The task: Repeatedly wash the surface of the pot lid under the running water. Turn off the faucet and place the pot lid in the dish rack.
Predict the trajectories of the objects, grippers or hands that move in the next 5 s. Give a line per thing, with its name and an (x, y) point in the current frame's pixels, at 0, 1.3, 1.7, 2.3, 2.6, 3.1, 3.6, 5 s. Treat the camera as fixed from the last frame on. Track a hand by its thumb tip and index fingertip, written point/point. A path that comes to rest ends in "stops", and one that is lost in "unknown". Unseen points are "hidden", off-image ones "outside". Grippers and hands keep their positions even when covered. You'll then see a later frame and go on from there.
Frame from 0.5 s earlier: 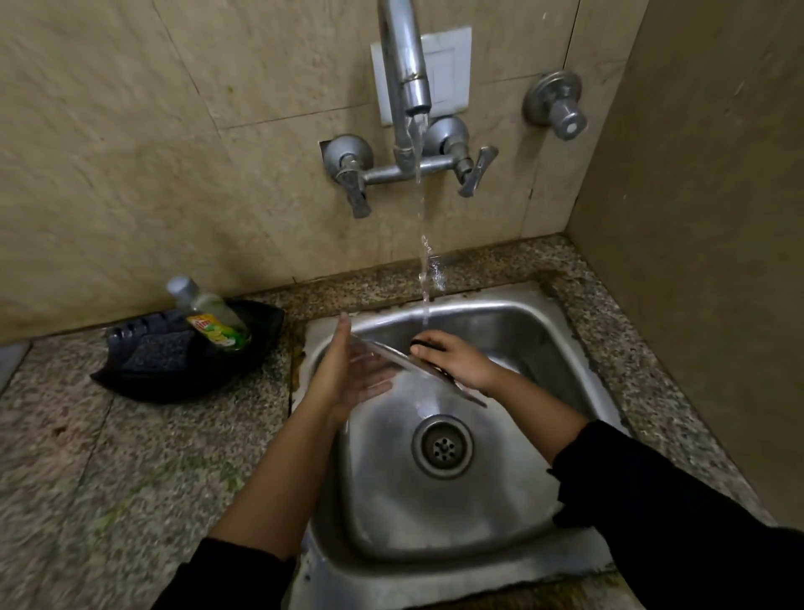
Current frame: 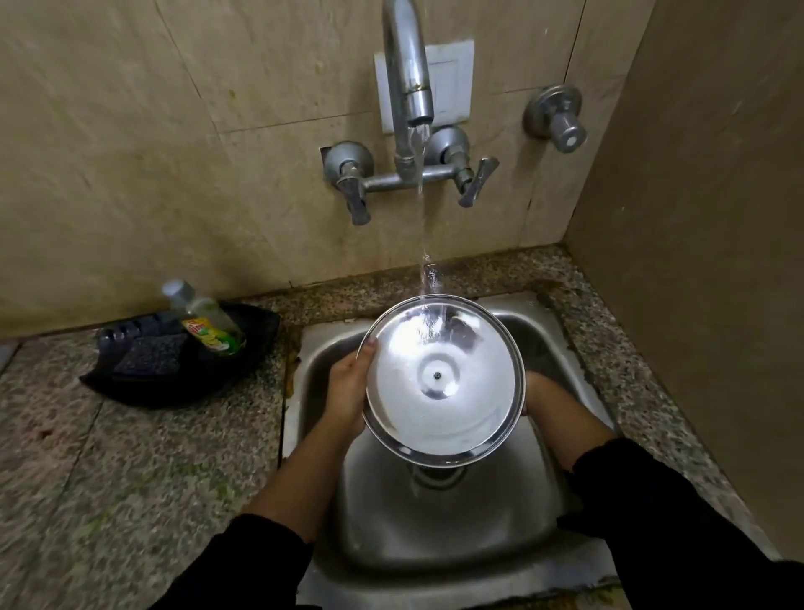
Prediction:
steel pot lid with black knob: (440, 380) (413, 340) (433, 357) (419, 322) (404, 332) (400, 360) (351, 363) outside
left hand: (378, 340)/(391, 348) (369, 317)/(369, 315) (358, 318)/(381, 338) (351, 289)/(360, 296) (335, 294)/(344, 294) (312, 353)/(325, 346) (286, 409)/(290, 395) outside
right hand: (487, 375)/(473, 391) (411, 403)/(394, 345) (450, 303)/(452, 322) (473, 197)/(484, 184) (469, 186)/(479, 174) (470, 346)/(464, 336) (410, 328)/(405, 331) outside

